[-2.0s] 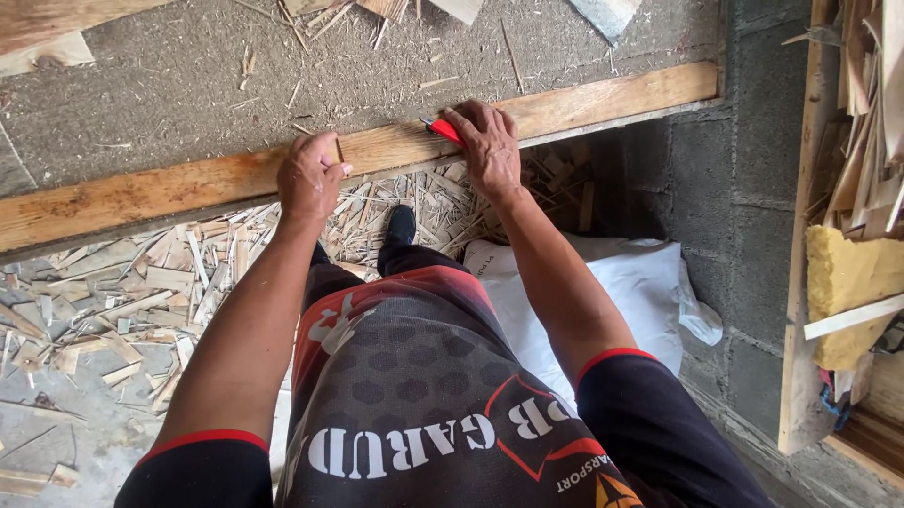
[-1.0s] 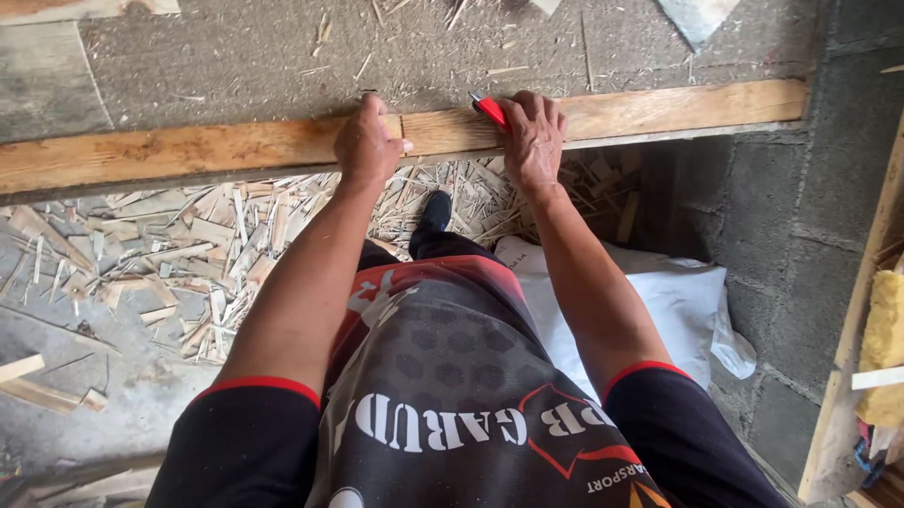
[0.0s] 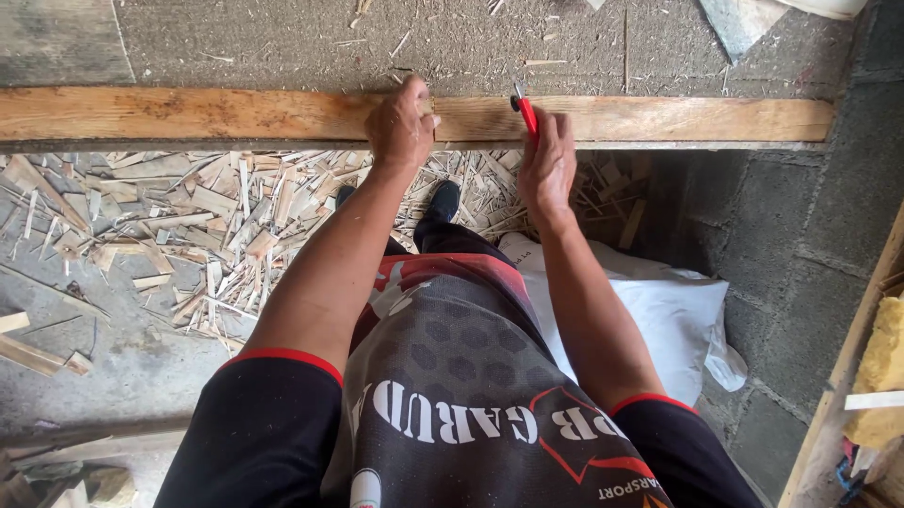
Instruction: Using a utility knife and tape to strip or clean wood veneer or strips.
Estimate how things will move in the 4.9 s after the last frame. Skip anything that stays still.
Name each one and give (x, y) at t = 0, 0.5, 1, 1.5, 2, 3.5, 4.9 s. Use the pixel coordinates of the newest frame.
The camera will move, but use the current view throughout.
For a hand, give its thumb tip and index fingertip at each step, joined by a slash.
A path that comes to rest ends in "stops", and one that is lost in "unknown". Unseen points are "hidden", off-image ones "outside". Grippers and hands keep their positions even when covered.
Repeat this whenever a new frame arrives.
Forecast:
red utility knife: (527, 113) (493, 165) (465, 188) (424, 164) (420, 163) (448, 156) (546, 103)
left hand: (436, 117)/(424, 96) (424, 118)/(431, 101) (438, 131)/(433, 123) (409, 126)/(423, 114) (413, 119)/(423, 114) (415, 115)/(421, 100) (426, 153)/(437, 116)
right hand: (531, 134)/(532, 107) (486, 185)/(500, 159) (470, 206)/(471, 170) (430, 199)/(431, 167) (426, 212)/(426, 166) (460, 185)/(457, 151) (566, 123)/(562, 93)

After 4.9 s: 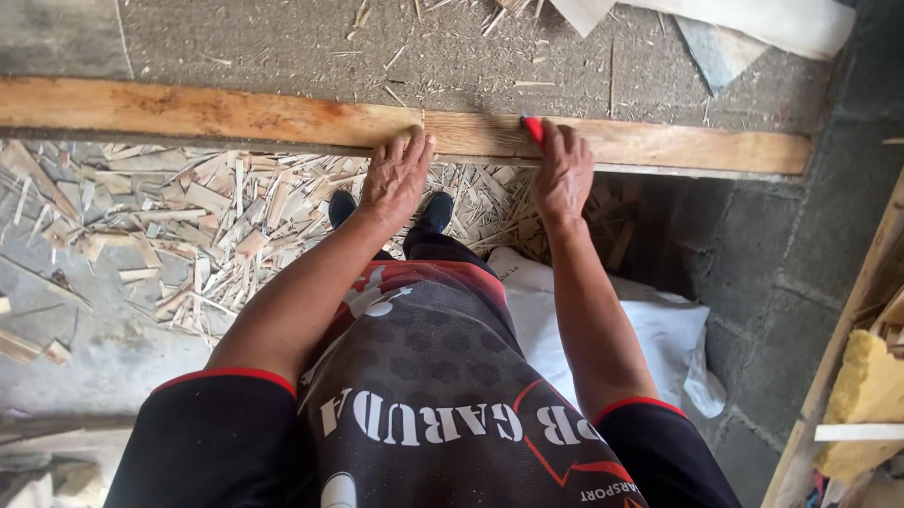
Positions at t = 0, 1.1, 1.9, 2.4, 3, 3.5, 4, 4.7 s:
red utility knife: (534, 128) (514, 62) (535, 63) (535, 63) (496, 52) (474, 44) (409, 54) (409, 54)
left hand: (413, 169)/(427, 134) (417, 174)/(427, 136) (412, 165)/(419, 150) (418, 169)/(420, 157) (397, 167)/(406, 133) (297, 159)/(307, 148) outside outside
right hand: (553, 149)/(551, 120) (511, 94)/(512, 52) (438, 127)/(428, 116) (444, 117)/(430, 104) (505, 86)/(496, 62) (492, 75)/(488, 55) (392, 56)/(384, 32) (457, 103)/(458, 81)

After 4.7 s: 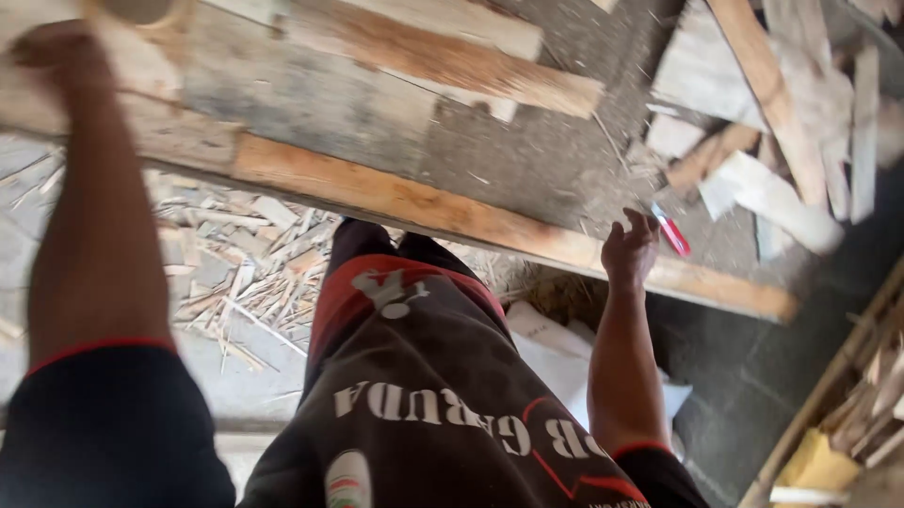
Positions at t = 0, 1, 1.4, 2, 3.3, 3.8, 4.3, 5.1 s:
red utility knife: (671, 231) (548, 144) (119, 47) (63, 13) (99, 30) (219, 75) (197, 59) (251, 81)
small piece of brown paper tape: hidden hidden (103, 41) (94, 36) (95, 42) (79, 49) (167, 17) outside
left hand: (13, 41)/(12, 52) (89, 41)/(77, 15) (99, 57)/(94, 15) (91, 53)/(88, 3) (94, 58)/(83, 3) (77, 51)/(41, 3) (161, 18)/(146, 5) outside
right hand: (616, 227)/(624, 213) (554, 159)/(546, 148) (220, 70)/(191, 44) (161, 36)/(139, 17) (159, 51)/(135, 31) (239, 82)/(232, 66) (186, 16)/(187, 27) outside

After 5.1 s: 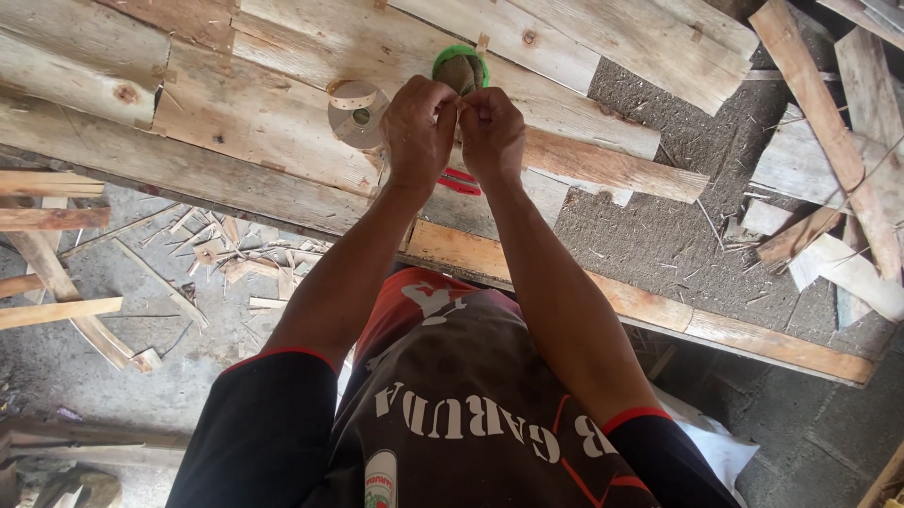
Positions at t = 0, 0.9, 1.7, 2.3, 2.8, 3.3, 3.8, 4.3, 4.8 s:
small piece of brown paper tape: (460, 102) (465, 84) (469, 78) (454, 80) (450, 75) (455, 99) (549, 234) (652, 314) (665, 328)
left hand: (453, 97)/(449, 98) (465, 78)/(418, 67) (434, 57)/(418, 47) (442, 73)/(433, 41) (439, 63)/(425, 34) (438, 96)/(436, 95) (546, 229)/(544, 228) (637, 328)/(640, 309) (642, 337)/(650, 324)
right hand: (462, 104)/(463, 107) (475, 88)/(492, 81) (484, 83)/(503, 69) (482, 89)/(488, 72) (461, 127)/(460, 70) (478, 133)/(495, 92) (560, 235)/(555, 233) (661, 318)/(659, 316) (670, 328)/(670, 329)

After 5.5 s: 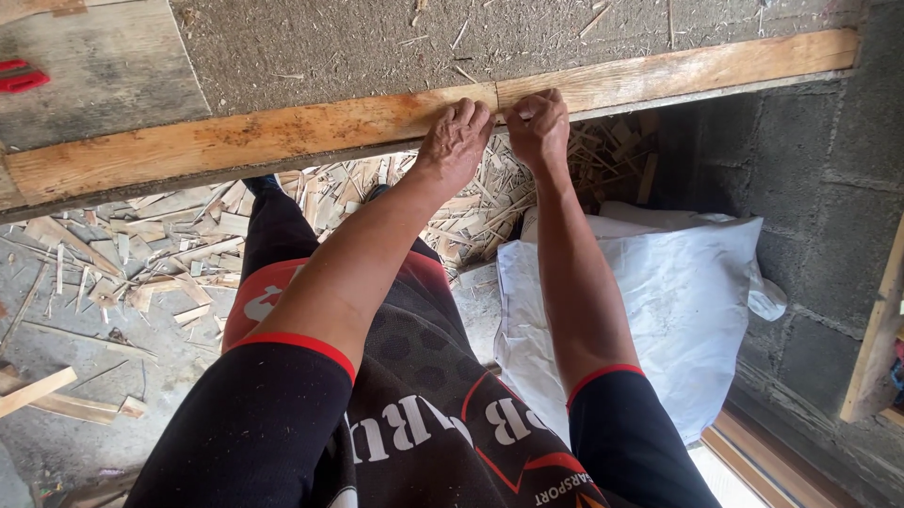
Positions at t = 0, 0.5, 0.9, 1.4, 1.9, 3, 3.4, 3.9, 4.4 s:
left hand: (471, 144)/(485, 115) (470, 144)/(485, 113) (471, 143)/(485, 112) (468, 145)/(486, 110) (465, 135)/(489, 112) (463, 137)/(486, 104) (473, 132)/(504, 104) (474, 134)/(510, 104) (465, 139)/(486, 109)
right hand: (510, 111)/(514, 112) (512, 110)/(520, 109) (512, 110)/(527, 104) (510, 102)/(538, 88) (508, 107)/(538, 91) (514, 84)/(530, 86) (529, 100)/(534, 92) (513, 109)/(535, 92) (505, 112)/(539, 84)

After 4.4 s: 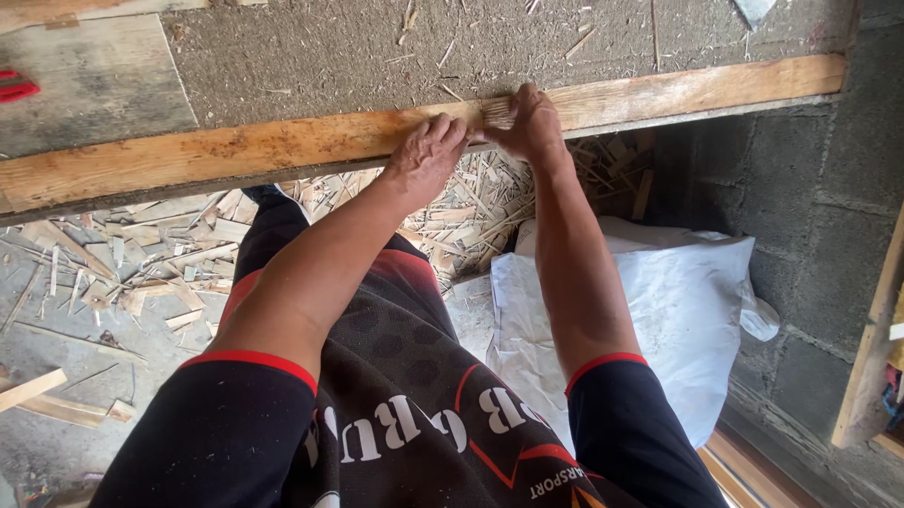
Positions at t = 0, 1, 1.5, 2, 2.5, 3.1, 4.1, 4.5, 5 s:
left hand: (440, 159)/(460, 131) (428, 161)/(444, 134) (229, 289)/(197, 277) (205, 294)/(182, 284) (94, 81)/(90, 54) outside outside outside (195, 129)/(152, 71)
right hand: (481, 133)/(514, 107) (513, 120)/(520, 113) (467, 215)/(475, 188) (404, 190)/(398, 178) (271, 123)/(258, 97) (326, 188)/(331, 161) (322, 198)/(329, 172) (334, 154)/(347, 117) (401, 35)/outside

